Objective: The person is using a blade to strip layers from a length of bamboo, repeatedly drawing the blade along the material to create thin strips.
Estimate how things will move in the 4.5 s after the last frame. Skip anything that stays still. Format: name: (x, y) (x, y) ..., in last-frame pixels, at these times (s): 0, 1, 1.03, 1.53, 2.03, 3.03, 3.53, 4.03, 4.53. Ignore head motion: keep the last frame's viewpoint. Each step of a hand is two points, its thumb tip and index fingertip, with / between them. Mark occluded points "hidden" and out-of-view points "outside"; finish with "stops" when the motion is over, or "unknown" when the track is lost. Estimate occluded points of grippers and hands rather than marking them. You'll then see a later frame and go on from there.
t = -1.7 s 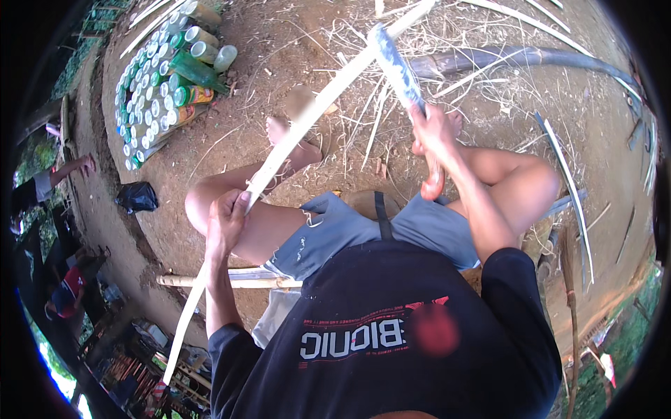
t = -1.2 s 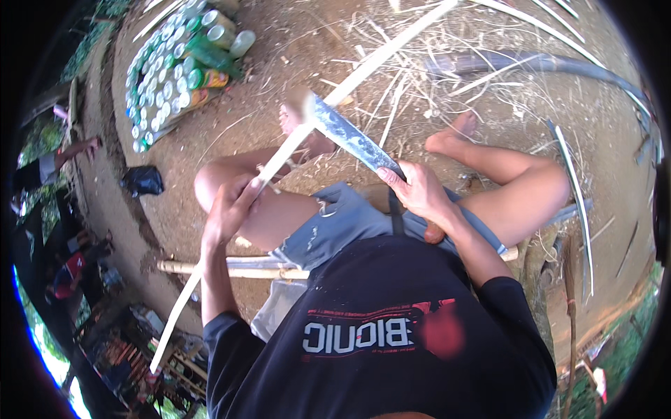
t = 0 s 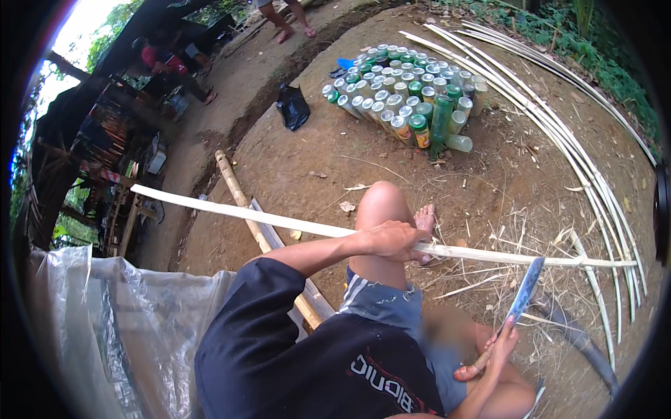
machete with wooden handle: (517, 308) (555, 285) (554, 285) (548, 288) (523, 289) (544, 325) (521, 311) (520, 322) (522, 312)
long split bamboo strip: (383, 240) (467, 238) (466, 237) (469, 237) (456, 236) (433, 225) (381, 224) (399, 220) (449, 235)
left hand: (426, 260)/(426, 243) (412, 232)/(395, 231) (412, 231)/(395, 231) (414, 230)/(402, 232) (413, 232)/(400, 231) (423, 221)/(414, 222) (444, 219)/(436, 219) (483, 241)/(477, 229) (464, 239)/(463, 239)
right hand: (514, 316)/(503, 327) (553, 287)/(544, 296) (551, 289)/(542, 298) (540, 296)/(531, 302) (523, 302)/(512, 313) (541, 329)/(524, 335) (522, 316)/(506, 333) (521, 319)/(511, 324) (515, 319)/(505, 315)

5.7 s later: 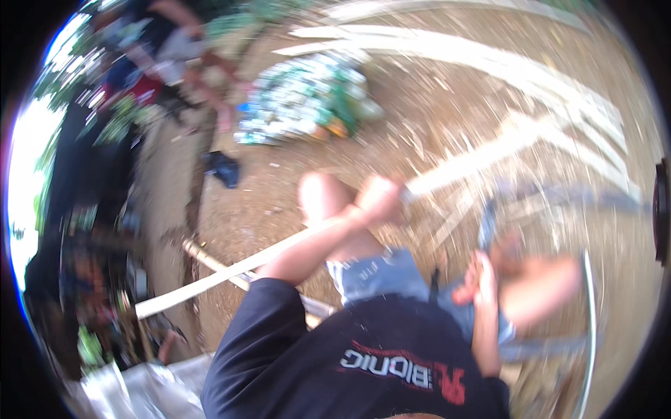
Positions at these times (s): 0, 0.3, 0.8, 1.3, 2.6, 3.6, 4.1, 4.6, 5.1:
machete with wooden handle: (484, 241) (480, 237) (472, 232) (492, 220) (483, 216) (529, 187) (567, 187) (476, 209) (445, 221)
long split bamboo strip: (367, 206) (369, 214) (365, 218) (435, 184) (424, 200) (429, 208) (408, 216) (426, 212) (413, 218)
left hand: (404, 221)/(398, 194) (414, 196)/(416, 181) (441, 184)/(433, 182) (422, 190)/(419, 200) (371, 222)/(366, 235) (360, 233)/(356, 243) (365, 235)/(356, 249) (390, 232)/(386, 237) (390, 234)/(388, 244)
right hand: (482, 253)/(475, 257) (475, 245)/(471, 250) (472, 237)/(469, 244) (473, 242)/(476, 240) (501, 241)/(504, 237) (529, 226)/(532, 229) (553, 214)/(553, 218) (470, 241)/(479, 248) (464, 255)/(471, 253)

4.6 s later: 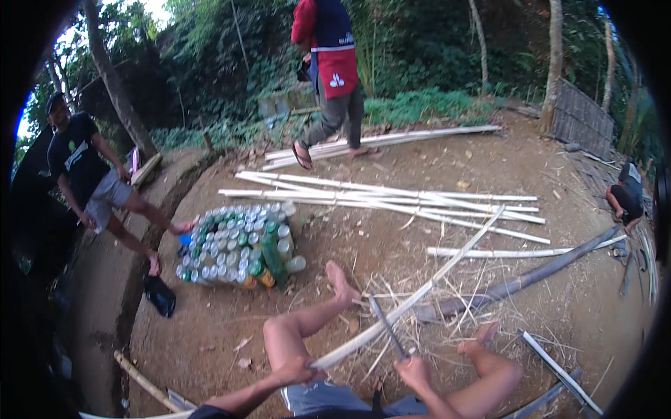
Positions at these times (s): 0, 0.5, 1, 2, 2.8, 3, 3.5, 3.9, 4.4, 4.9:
machete with wooden handle: (393, 337) (365, 353) (378, 363) (437, 314) (393, 353) (382, 360) (424, 322) (417, 333) (390, 363) (388, 369)
long split bamboo strip: (346, 349) (335, 355) (341, 353) (344, 351) (338, 353) (340, 354) (342, 354) (336, 354) (337, 361) (339, 359)
left hand: (315, 370)/(312, 374) (315, 372)/(316, 380) (308, 374)/(306, 383) (288, 386)/(280, 393) (293, 383)/(288, 393) (295, 384)/(290, 394) (288, 388)/(281, 398) (283, 385)/(278, 397) (293, 384)/(289, 398) (289, 387)/(284, 400)
right hand: (393, 364)/(403, 367) (390, 376)/(396, 373) (416, 365)/(418, 362) (437, 346)/(438, 345) (422, 365)/(425, 365) (422, 361)/(424, 363) (431, 355)/(431, 357) (438, 357)/(440, 358) (422, 375)/(424, 375) (425, 373)/(425, 374)

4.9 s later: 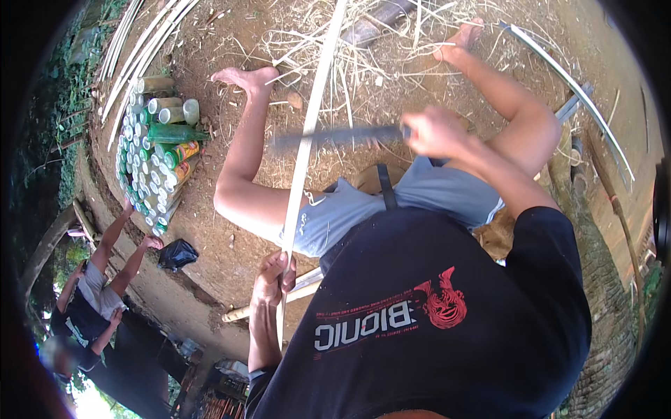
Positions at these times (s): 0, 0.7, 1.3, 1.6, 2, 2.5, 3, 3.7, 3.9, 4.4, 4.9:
machete with wooden handle: (367, 134) (365, 143) (388, 12) (360, 119) (361, 104) (349, 114) (376, 78) (369, 131) (370, 91) (399, 40) (360, 95)
long split bamboo strip: (301, 168) (304, 182) (324, 157) (315, 147) (326, 119) (317, 130) (314, 148) (311, 159) (311, 156) (326, 144) (318, 129)
left hand: (282, 250)/(292, 265) (282, 253)/(292, 271) (290, 258)/(301, 272) (290, 239)/(292, 250) (272, 180)/(269, 174) (315, 136)/(323, 148) (308, 165)/(317, 181) (303, 188)/(312, 204) (299, 199)/(309, 215) (296, 240)/(303, 256) (281, 267)/(288, 283)
right hand: (418, 116)/(418, 116) (418, 114)/(419, 111) (421, 41)/(425, 47) (398, 132)/(400, 130) (389, 119)/(392, 119) (393, 132)/(398, 127) (417, 108)/(418, 105) (417, 110)/(421, 110) (417, 115)/(419, 113) (424, 73)/(427, 75) (407, 83)/(408, 83)

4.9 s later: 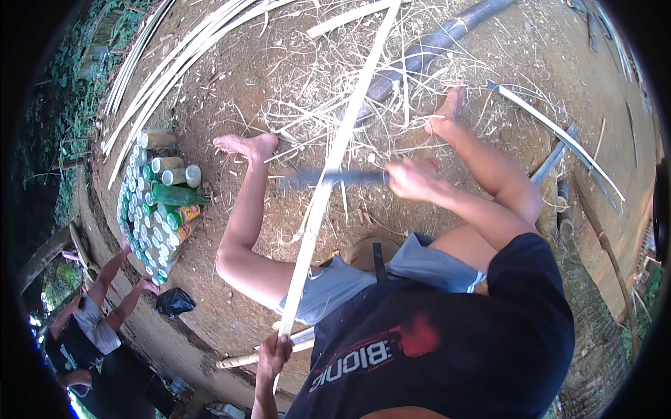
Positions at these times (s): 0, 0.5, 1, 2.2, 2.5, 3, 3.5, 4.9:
machete with wooden handle: (356, 178) (403, 76) (415, 83) (353, 188) (361, 164) (378, 149) (360, 178) (353, 240)
long split bamboo strip: (317, 209) (324, 177) (323, 170) (292, 239) (303, 243) (309, 236) (307, 226) (290, 253)
left hand: (282, 334)/(288, 347) (266, 346)/(272, 357) (272, 330)/(272, 332) (282, 303)/(280, 307) (289, 309)/(291, 316) (291, 328)/(293, 335) (282, 342)/(285, 354) (273, 324)/(279, 341)
right hand: (400, 166)/(402, 165) (420, 107)/(421, 110) (407, 100)/(405, 101) (398, 206)/(397, 199) (400, 188)/(401, 188) (411, 169)/(415, 170) (407, 171)/(408, 170) (399, 232)/(399, 226)

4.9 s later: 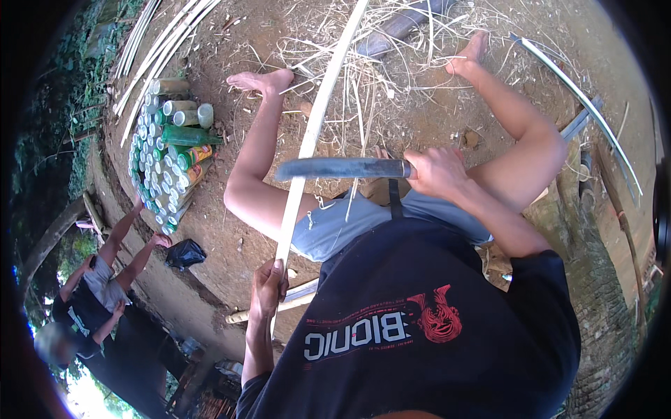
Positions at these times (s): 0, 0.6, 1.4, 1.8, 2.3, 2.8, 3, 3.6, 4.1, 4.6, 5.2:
machete with wooden handle: (367, 168) (370, 111) (396, 20) (385, 75) (355, 151) (367, 153) (369, 162) (370, 96) outside (366, 118) (361, 121)
long split bamboo strip: (299, 180) (305, 169) (309, 143) (299, 158) (307, 188) (313, 177) (314, 177) (316, 147) (316, 132) (312, 143) (311, 143)
left hand: (277, 259)/(284, 279) (275, 283)/(281, 303) (263, 290)/(270, 309) (282, 264)/(286, 273) (287, 249)/(299, 269) (296, 254)/(299, 272) (295, 258)/(297, 274) (284, 282)/(286, 290) (273, 293)/(273, 293) (287, 271)/(283, 278) (300, 156)/(301, 158)
right hand: (417, 159)/(417, 155) (416, 111)/(415, 111) (418, 46)/(422, 48) (397, 108)/(403, 113) (394, 181)/(407, 174) (416, 156)/(421, 153) (417, 156)/(420, 155) (416, 92)/(418, 93) (440, 24)/(443, 28) (404, 131)/(407, 131) (395, 141)/(398, 139)

